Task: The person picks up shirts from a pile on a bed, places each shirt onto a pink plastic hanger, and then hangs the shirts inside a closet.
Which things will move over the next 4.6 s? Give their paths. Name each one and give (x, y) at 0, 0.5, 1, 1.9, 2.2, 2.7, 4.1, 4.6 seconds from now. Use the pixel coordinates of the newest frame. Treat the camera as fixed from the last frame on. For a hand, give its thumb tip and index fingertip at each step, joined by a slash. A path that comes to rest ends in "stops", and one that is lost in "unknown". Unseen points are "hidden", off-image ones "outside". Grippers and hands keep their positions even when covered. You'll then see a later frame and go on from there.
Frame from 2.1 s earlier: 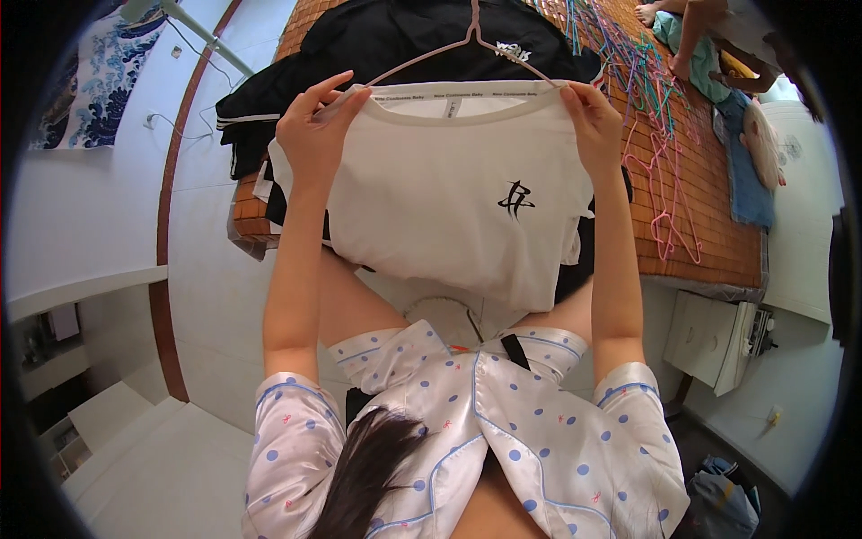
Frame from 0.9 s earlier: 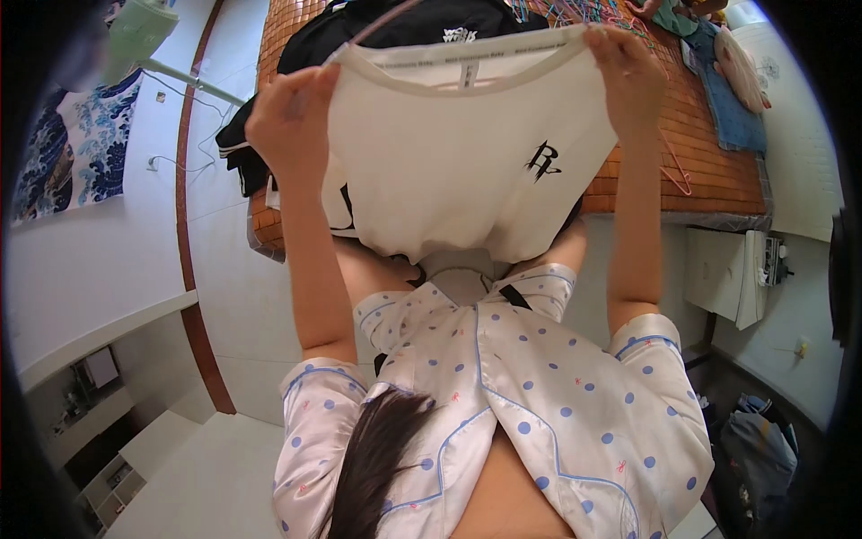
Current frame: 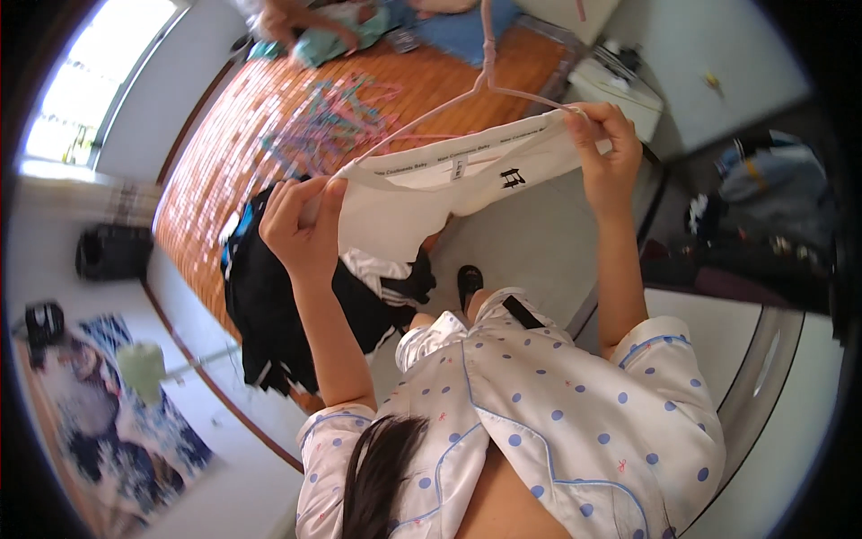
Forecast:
white T-shirt with black logo: (451, 191) (667, 143) (706, 183) (784, 158) (788, 147) (797, 173) (801, 204) (796, 198)
pale pink plastic hanger: (486, 81) (706, 117) (744, 178) (787, 168) (805, 167) (826, 192) hidden (829, 218)
left hand: (342, 177)/(327, 183) (584, 59)/(581, 56) (683, 106)/(673, 101) (757, 109)/(750, 99) (773, 114)/(769, 104) (800, 150)/(797, 144) (806, 176)/(809, 176) (788, 187)/(786, 187)
right hand: (564, 116)/(568, 114) (738, 184)/(737, 189) (758, 233)/(757, 240) (797, 204)/(796, 208) (806, 179)/(812, 181) (823, 183)/(823, 188) unknown

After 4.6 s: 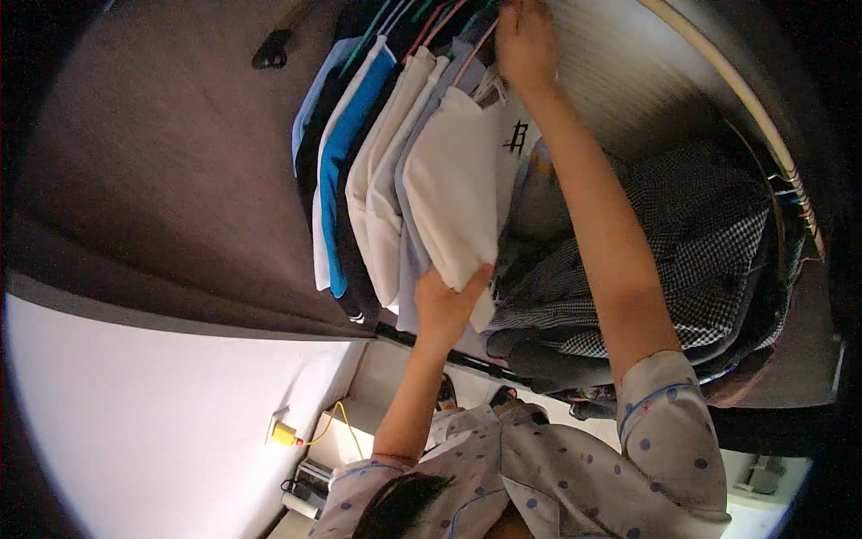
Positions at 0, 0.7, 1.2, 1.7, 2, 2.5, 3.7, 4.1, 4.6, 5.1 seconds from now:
pale pink plastic hanger: (490, 30) (459, 62) hidden hidden hidden hidden hidden hidden hidden hidden
left hand: (484, 267)/(471, 259) (464, 285)/(456, 279) (443, 295)/(433, 297) (479, 387)/(484, 391) (582, 429)/(578, 430) (616, 516)/(608, 517) outside outside outside outside
right hand: (510, 6)/(514, 3) (452, 151)/(462, 124) (448, 308)/(446, 312) (525, 369)/(512, 368) (580, 426)/(570, 413) (600, 518)/(599, 507) outside outside outside outside

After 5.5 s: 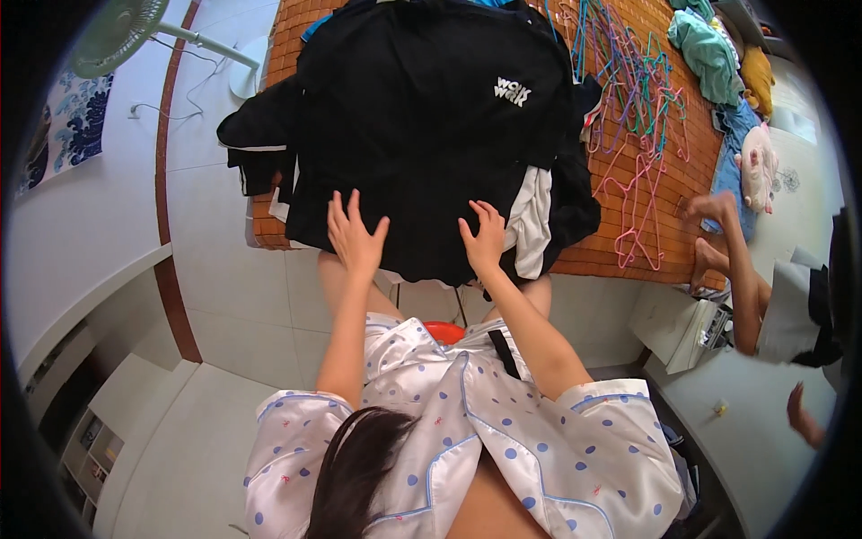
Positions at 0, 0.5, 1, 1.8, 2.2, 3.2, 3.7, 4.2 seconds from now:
black WORK WORK T-shirt: (424, 135) (417, 149) (419, 143) (420, 142) (419, 164) (468, 201) (474, 190) (466, 187)
left hand: (382, 218)/(354, 191) (361, 191)/(343, 188) (357, 187)/(344, 193) (354, 184)/(341, 187) (359, 214)/(353, 211) unknown
right hand: (465, 218)/(474, 202) (463, 205)/(469, 208) (459, 202)/(463, 207) (453, 197)/(456, 199) (501, 209)/(503, 208) (501, 258)/(502, 250) (500, 265)/(500, 258) (480, 258)/(490, 246)

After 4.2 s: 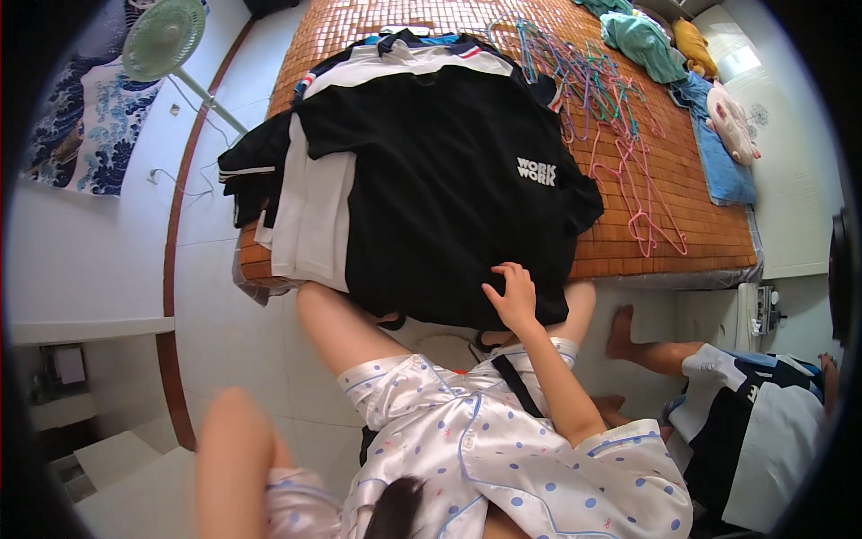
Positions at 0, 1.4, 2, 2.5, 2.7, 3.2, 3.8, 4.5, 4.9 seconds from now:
black WORK WORK T-shirt: (458, 195) (456, 216) (441, 230) (441, 235) (451, 236) (444, 256) (444, 271) (446, 264) (434, 255)
right hand: (491, 283)/(499, 267) (525, 215)/(541, 204) (519, 219)/(534, 219) (509, 225)/(530, 222) (516, 214)/(535, 204) (408, 183)/(407, 178) (407, 206)/(439, 217) (431, 195)/(426, 164) (510, 167)/(543, 140)

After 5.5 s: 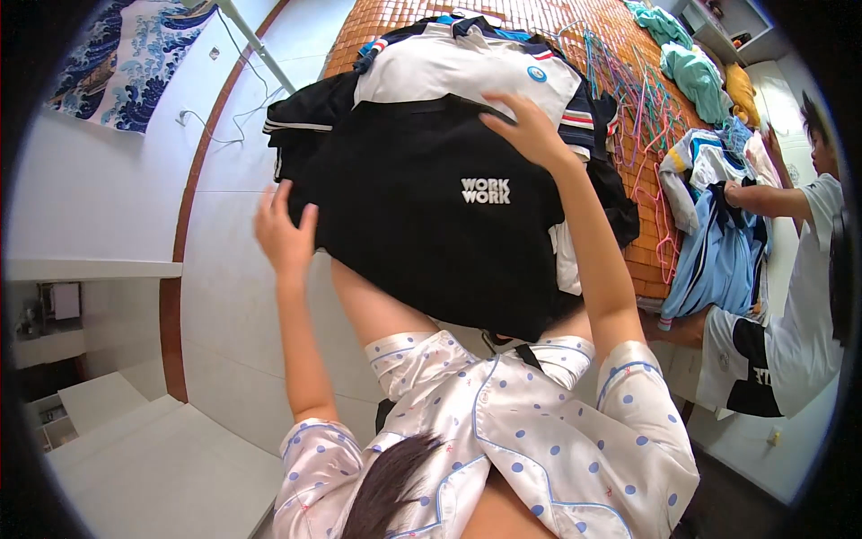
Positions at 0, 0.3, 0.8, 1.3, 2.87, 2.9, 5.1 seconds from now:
black WORK WORK T-shirt: (431, 216) (425, 199) (448, 202) (475, 222) (471, 210) (472, 210) (485, 211)
left hand: (313, 205)/(289, 180) (465, 226)/(459, 192) (490, 248)/(488, 216) (403, 184)/(373, 148) (404, 132)/(382, 123) (404, 128)/(385, 123) unknown
right hand: (486, 121)/(488, 96) (546, 184)/(566, 170) (599, 172)/(605, 174) (597, 192)/(605, 182) (571, 212)/(586, 200) unknown

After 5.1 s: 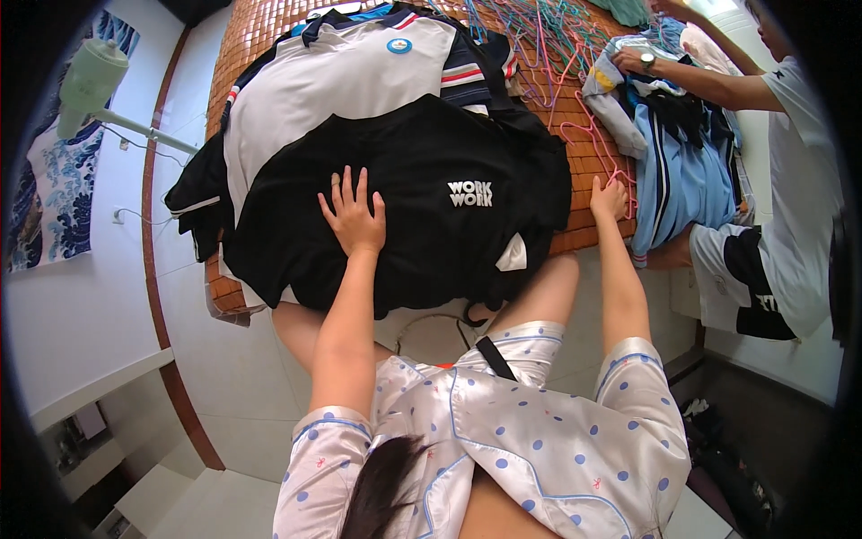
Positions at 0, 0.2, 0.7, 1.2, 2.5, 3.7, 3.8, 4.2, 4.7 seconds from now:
black WORK WORK T-shirt: (404, 213) (404, 213) (404, 213) (404, 213) (393, 214) (387, 221) (393, 219) (395, 223) (380, 227)
bright pink plastic hanger: (602, 159) (598, 151) (547, 141) (427, 228) (422, 240) (310, 95) (314, 97) (314, 99) (302, 117)
right hand: (599, 176)/(616, 175) (596, 177)/(602, 179) (650, 141)/(636, 133) (422, 122)/(425, 131) (408, 190)/(415, 178) (357, 39)/(346, 48) (355, 42)/(345, 51) (354, 46)/(346, 55) (345, 55)/(337, 62)

